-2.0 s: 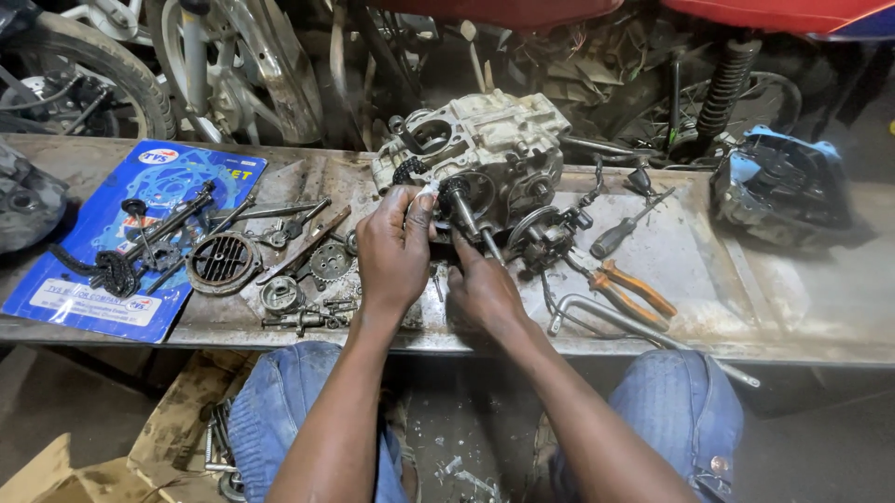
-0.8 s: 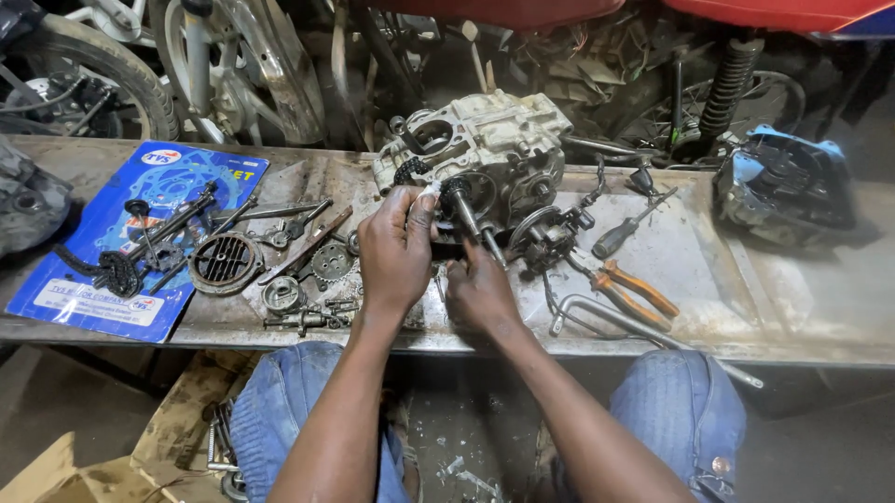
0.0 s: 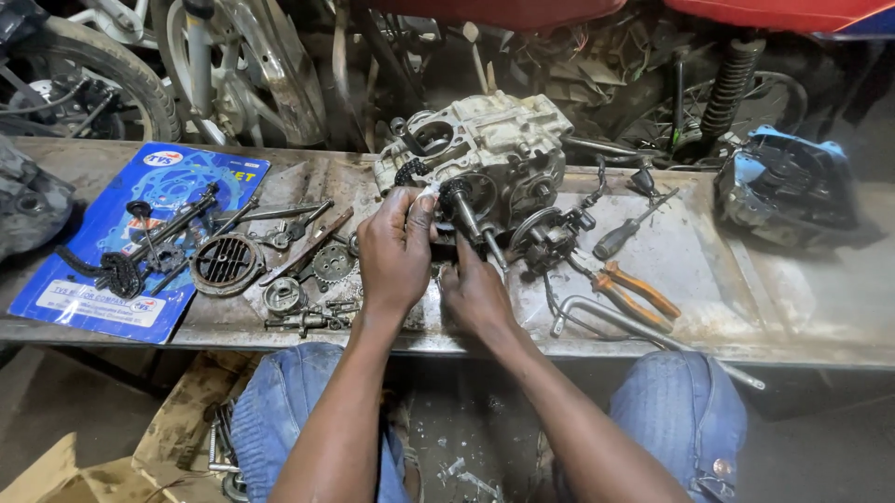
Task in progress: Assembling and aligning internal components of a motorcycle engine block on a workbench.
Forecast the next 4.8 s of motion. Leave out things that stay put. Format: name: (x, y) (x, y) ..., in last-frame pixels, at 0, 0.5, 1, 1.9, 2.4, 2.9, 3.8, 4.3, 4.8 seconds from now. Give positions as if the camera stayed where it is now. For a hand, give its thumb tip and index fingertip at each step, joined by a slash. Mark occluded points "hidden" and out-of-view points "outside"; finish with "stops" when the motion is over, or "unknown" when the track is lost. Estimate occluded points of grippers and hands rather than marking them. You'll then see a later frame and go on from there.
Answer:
small white sealant tube: (429, 191) (428, 192) (427, 193) (431, 192) (430, 192) (432, 193) (486, 226) (499, 230) (462, 209)
left hand: (423, 194)/(440, 214) (427, 196)/(440, 215) (424, 194)/(440, 213) (428, 195)/(442, 214) (426, 194)/(441, 214) (429, 197)/(443, 216) (484, 232)/(490, 240) (497, 234)/(498, 245) (456, 216)/(464, 230)
right hand: (440, 279)/(449, 237) (443, 272)/(451, 235) (444, 271)/(453, 230) (447, 276)/(451, 231) (444, 276)/(449, 245) (446, 284)/(452, 246) (534, 239)/(522, 216) (525, 250)/(514, 222) (527, 247)/(512, 213)

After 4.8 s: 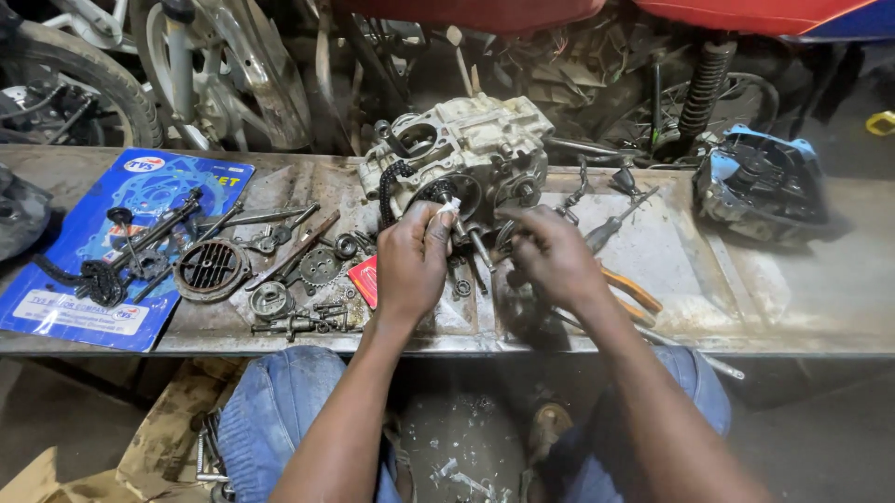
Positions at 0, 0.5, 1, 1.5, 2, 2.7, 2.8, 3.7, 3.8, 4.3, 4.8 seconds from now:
left hand: (444, 215)/(451, 229) (434, 207)/(445, 221) stops
right hand: (514, 245)/(499, 212) (516, 231)/(505, 222) (523, 220)/(488, 195) (513, 230)/(485, 199) (504, 242)/(482, 209) (500, 248)/(480, 205) (497, 248)/(480, 207) (509, 246)/(477, 214) (511, 246)/(478, 210) (493, 273)/(479, 253) (509, 258)/(511, 254)

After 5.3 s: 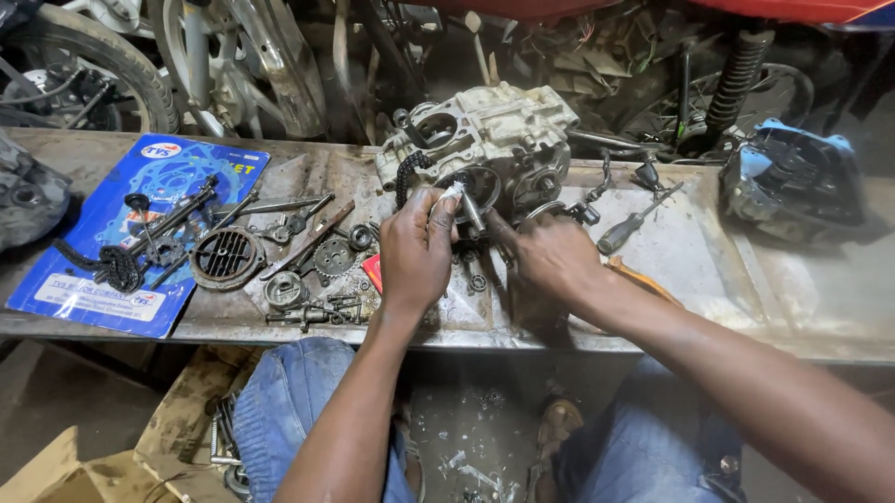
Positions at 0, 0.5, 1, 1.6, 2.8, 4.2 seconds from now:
small white sealant tube: (452, 193) (452, 191) (451, 192) (449, 193) (450, 192) (480, 210)
left hand: (446, 200)/(459, 214) (445, 199)/(457, 214) (447, 202)/(459, 216) (445, 198)/(458, 214) (443, 198)/(456, 212) (478, 215)/(485, 225)
right hand: (524, 259)/(500, 223) (529, 240)/(502, 219) (525, 249)/(509, 232) (525, 249)/(501, 220) (519, 244)/(519, 244) (546, 217)/(522, 199)

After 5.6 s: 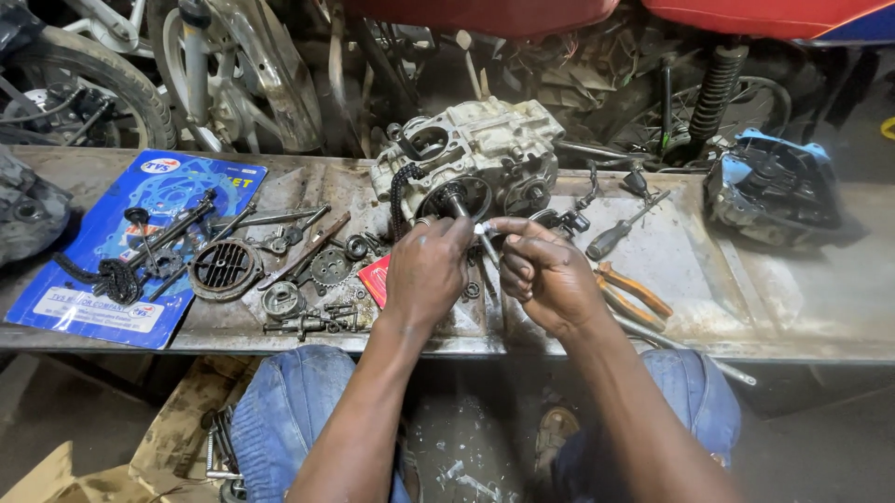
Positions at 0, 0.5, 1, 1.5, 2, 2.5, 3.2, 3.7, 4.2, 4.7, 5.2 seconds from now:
small white sealant tube: (478, 229) (475, 227) (447, 212) (443, 212) (443, 212) (440, 212) (430, 205) (429, 203) (417, 199) (449, 214) (459, 221)
left hand: (457, 242)/(461, 249) (452, 242)/(459, 246) (444, 222)/(446, 226) (442, 222)/(445, 229) (441, 222)/(445, 228) (440, 221)/(444, 227) (426, 213)/(431, 217) (426, 212)/(432, 218) (413, 205)/(421, 213) (443, 219)/(454, 226) (453, 225)/(458, 230)
right hand: (511, 242)/(493, 222) (513, 239)/(492, 219) (531, 224)/(502, 202) (509, 220)/(488, 199) (502, 231)/(480, 203) (499, 228)/(472, 198) (483, 218)/(466, 189) (484, 219)/(471, 194) (468, 211)/(462, 185) (490, 245)/(475, 211) (491, 245)/(475, 211)

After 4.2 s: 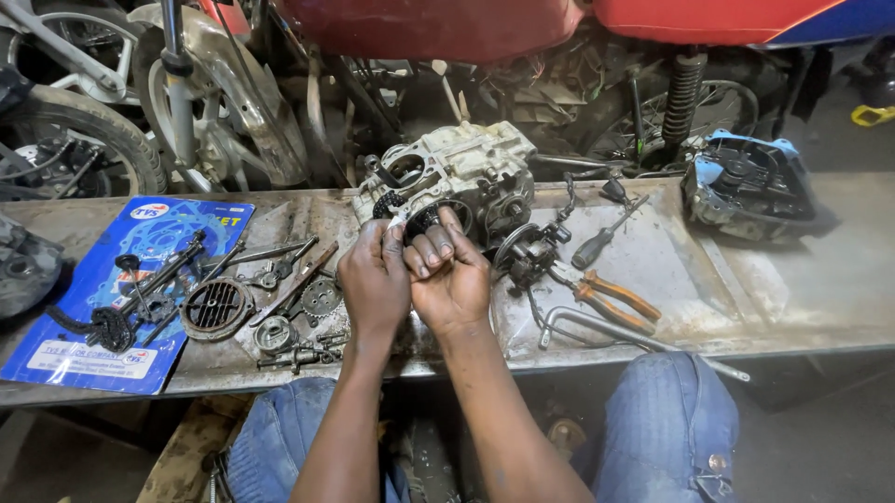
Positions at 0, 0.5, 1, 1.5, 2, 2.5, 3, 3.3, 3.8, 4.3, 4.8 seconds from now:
small white sealant tube: (397, 222) (430, 234) (439, 239) (422, 233) (394, 221) (394, 220) (384, 218) stops
left hand: (393, 228)/(402, 235) (424, 239)/(435, 245) (434, 244)/(439, 248) (411, 242)/(424, 248) (391, 230)/(398, 235) (389, 227)/(397, 234) (380, 226)/(390, 230) stops
right hand: (448, 229)/(440, 204) (472, 260)/(455, 229) (472, 260)/(454, 229) (468, 262)/(456, 227) (454, 232)/(455, 201) (447, 229)/(452, 198) (433, 234)/(444, 206) (425, 240)/(437, 211) (415, 249)/(426, 218) (407, 261)/(416, 220) (419, 251)/(427, 220)

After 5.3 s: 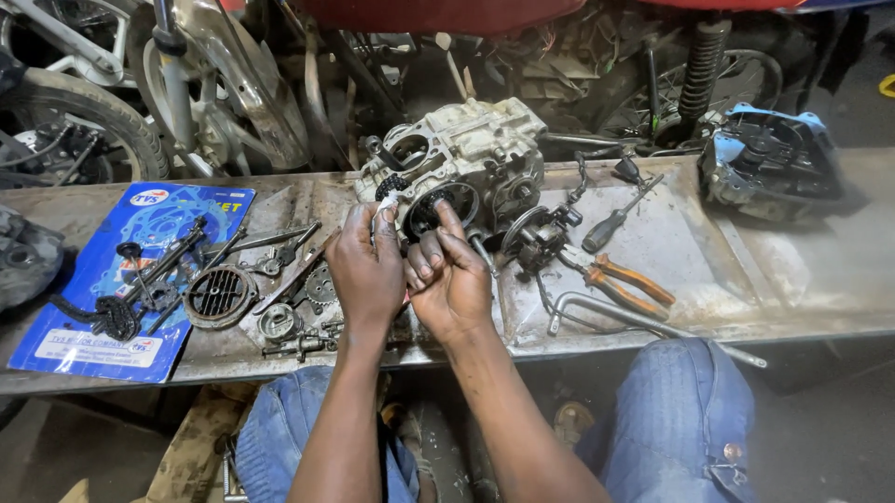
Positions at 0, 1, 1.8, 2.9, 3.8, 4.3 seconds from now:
right hand: (441, 233)/(438, 200) (436, 222)/(449, 191) (437, 231)/(449, 202) (435, 225)/(436, 192) (411, 249)/(421, 207) (407, 257)/(424, 219)

